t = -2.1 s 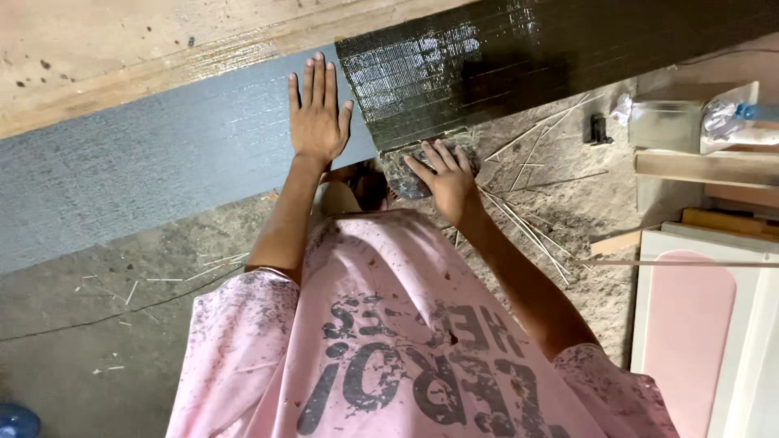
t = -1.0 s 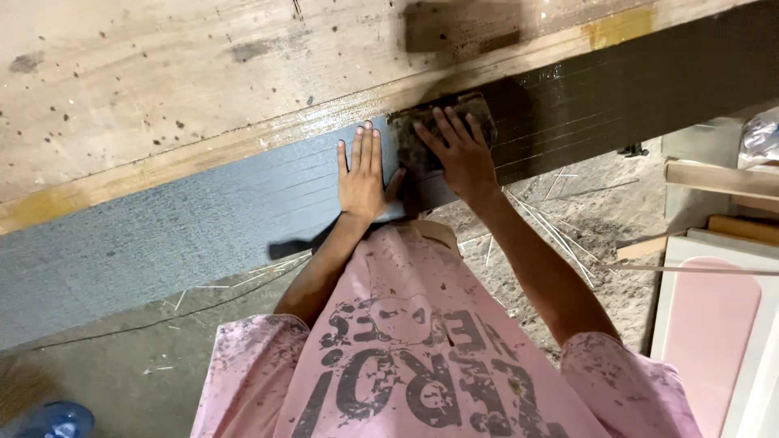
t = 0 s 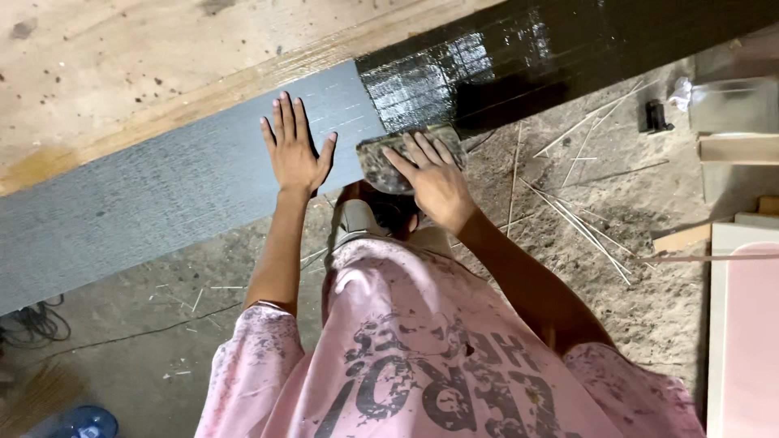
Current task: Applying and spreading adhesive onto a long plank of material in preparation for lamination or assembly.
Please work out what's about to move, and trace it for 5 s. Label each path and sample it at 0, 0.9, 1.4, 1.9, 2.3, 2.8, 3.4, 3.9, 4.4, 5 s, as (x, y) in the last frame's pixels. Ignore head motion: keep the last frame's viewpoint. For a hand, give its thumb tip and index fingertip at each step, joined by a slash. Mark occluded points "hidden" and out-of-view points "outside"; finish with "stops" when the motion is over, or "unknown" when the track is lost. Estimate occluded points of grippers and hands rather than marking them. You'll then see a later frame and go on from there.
glue-stained flat scraper: (408, 158) (348, 105) (398, 203) (291, 136) (271, 118) (317, 178) (263, 194) (216, 137) (249, 159) (315, 246)
left hand: (337, 138)/(298, 100) (307, 132)/(279, 98) (306, 139)/(280, 105) (256, 165)/(229, 127) (256, 159)/(211, 120) (261, 166)/(219, 120) (212, 171)/(174, 136) (207, 172)/(161, 138) (203, 170)/(162, 137) (200, 169)/(167, 137)
right hand: (421, 180)/(386, 150) (362, 123)/(319, 100) (406, 218)/(373, 201) (294, 158)/(264, 128) (280, 134)/(243, 109) (337, 195)/(293, 172) (281, 220)/(260, 206) (226, 155)/(196, 125) (269, 189)/(233, 153) (328, 266)/(314, 241)

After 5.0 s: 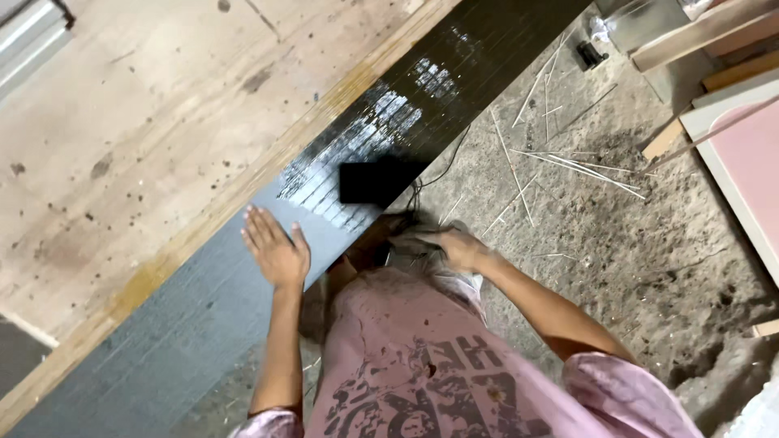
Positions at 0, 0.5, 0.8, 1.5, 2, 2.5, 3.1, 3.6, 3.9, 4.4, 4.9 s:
glue-stained flat scraper: (422, 246) (623, 96) outside outside outside outside outside outside outside (694, 69) (584, 237)
plastic glue bottle with yellow-crusted mouth: hidden hidden hidden outside outside outside outside outside outside (642, 207) (608, 343)
left hand: (296, 226)/(262, 210) (302, 203)/(276, 212) (490, 99)/(472, 79) (632, 11)/(620, 36) outside/(610, 1) outside/(617, 6) outside outside outside (717, 173)/(707, 215) (659, 323)/(656, 382)
right hand: (443, 256)/(418, 243) (622, 142)/(633, 110) (684, 14)/(691, 13) outside outside outside outside outside outside (714, 69)/(687, 61) (603, 233)/(578, 226)

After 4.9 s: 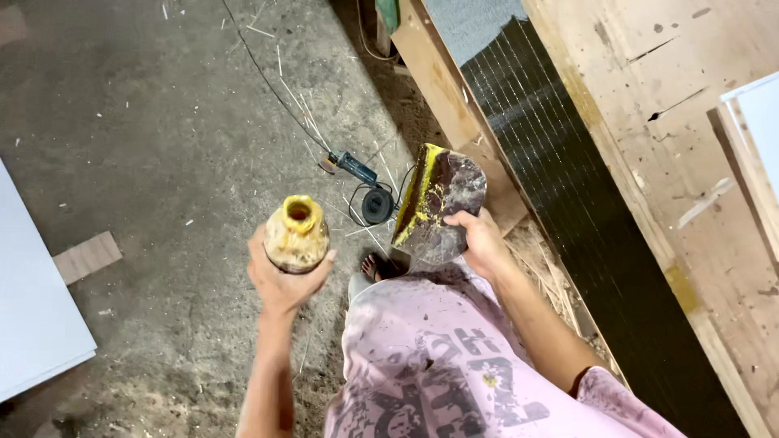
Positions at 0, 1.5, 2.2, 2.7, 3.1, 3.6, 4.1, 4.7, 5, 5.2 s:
glue-stained flat scraper: (441, 203) (488, 44) outside outside outside (479, 1) outside (457, 27) (426, 24) outside
plastic glue bottle with yellow-crusted mouth: (297, 236) outside outside outside outside outside stops
left hand: (332, 251)/(271, 222) outside outside outside outside outside outside outside outside outside
right hand: (443, 217)/(449, 205) (471, 40)/(473, 44) outside outside outside (460, 25)/outside outside (442, 36)/(458, 13) (419, 40)/(430, 12) outside

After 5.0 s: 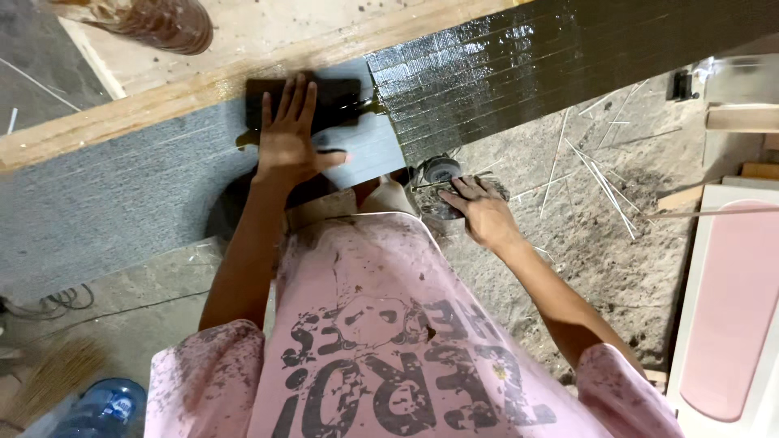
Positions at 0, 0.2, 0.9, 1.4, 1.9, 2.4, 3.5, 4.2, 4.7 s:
glue-stained flat scraper: (458, 197) (416, 158) (358, 95) (400, 197) (314, 119) (315, 114) (262, 136) (302, 194) (270, 223)
left hand: (349, 154)/(313, 83) (324, 175)/(281, 92) (304, 174)/(267, 100) (307, 174)/(270, 99) (266, 195)/(213, 121) (264, 189)/(213, 116) (232, 210)/(174, 141) (228, 210)/(169, 140) (187, 221)/(100, 161)
right hand: (484, 213)/(440, 186) (435, 182)/(399, 146) (366, 122)/(333, 91) (410, 216)/(382, 193) (340, 140)/(286, 106) (338, 137)/(289, 103) (271, 159)/(235, 128) (318, 221)/(276, 188) (298, 243)/(244, 211)

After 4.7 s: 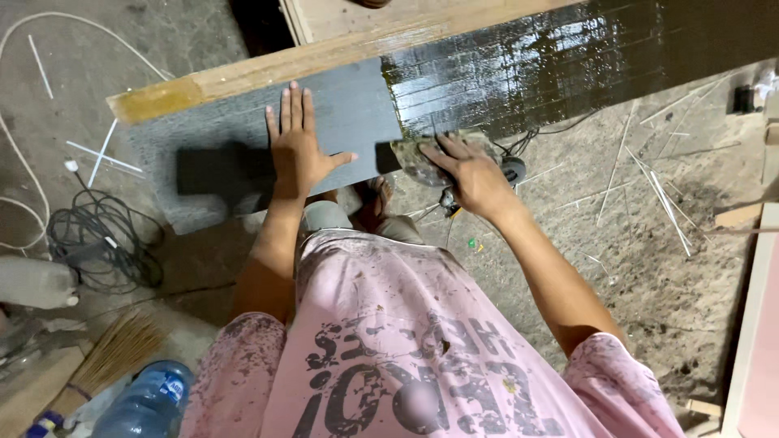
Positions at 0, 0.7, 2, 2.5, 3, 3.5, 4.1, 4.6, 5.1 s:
glue-stained flat scraper: (443, 157) (371, 81) (313, 107) (334, 135) (371, 229) (256, 116) (278, 146) (314, 229) (197, 126)
left hand: (359, 157)/(305, 91) (335, 156)/(293, 89) (282, 175)/(238, 101) (281, 175)/(238, 101) (279, 181)/(229, 106) (221, 188)/(175, 116) (218, 183)/(186, 115) (195, 167)/(154, 118) (136, 123)/(145, 148)
right hand: (464, 179)/(422, 144) (380, 102)/(347, 69) (318, 124)/(290, 101) (343, 161)/(308, 125) (385, 244)/(350, 218) (253, 134)/(230, 108) (284, 167)/(254, 138) (327, 243)/(293, 217) (200, 145)/(171, 119)

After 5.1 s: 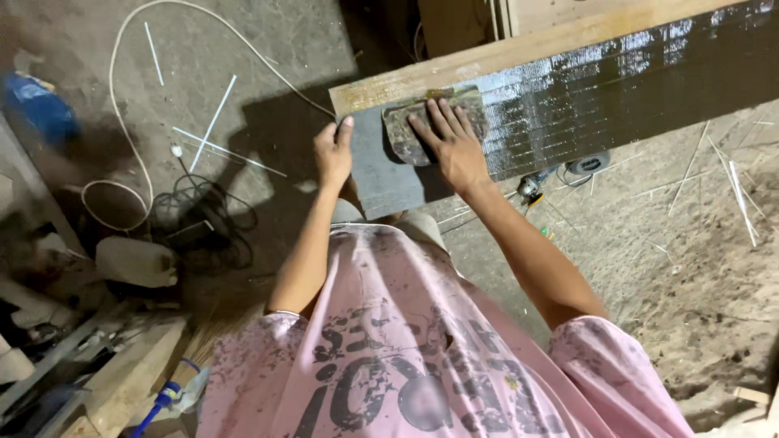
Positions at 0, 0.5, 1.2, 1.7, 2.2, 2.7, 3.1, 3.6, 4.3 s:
glue-stained flat scraper: (433, 125) (439, 135) (462, 224) (390, 162) (356, 124) (313, 153) (387, 147) (326, 132) (409, 171)
left hand: (349, 121)/(346, 143) (353, 121)/(343, 144) (343, 131)/(341, 131) (348, 130)/(343, 126) (298, 101)/(328, 125) (235, 113)/(263, 130) (307, 135)/(335, 158) (337, 187)/(346, 198) (347, 206)/(363, 204)
right hand: (432, 143)/(410, 119) (446, 161)/(415, 127) (477, 255)/(453, 221) (389, 205)/(374, 154) (351, 166)/(367, 125) (299, 184)/(304, 161) (375, 183)/(396, 146) (319, 174)/(334, 134) (414, 209)/(414, 164)

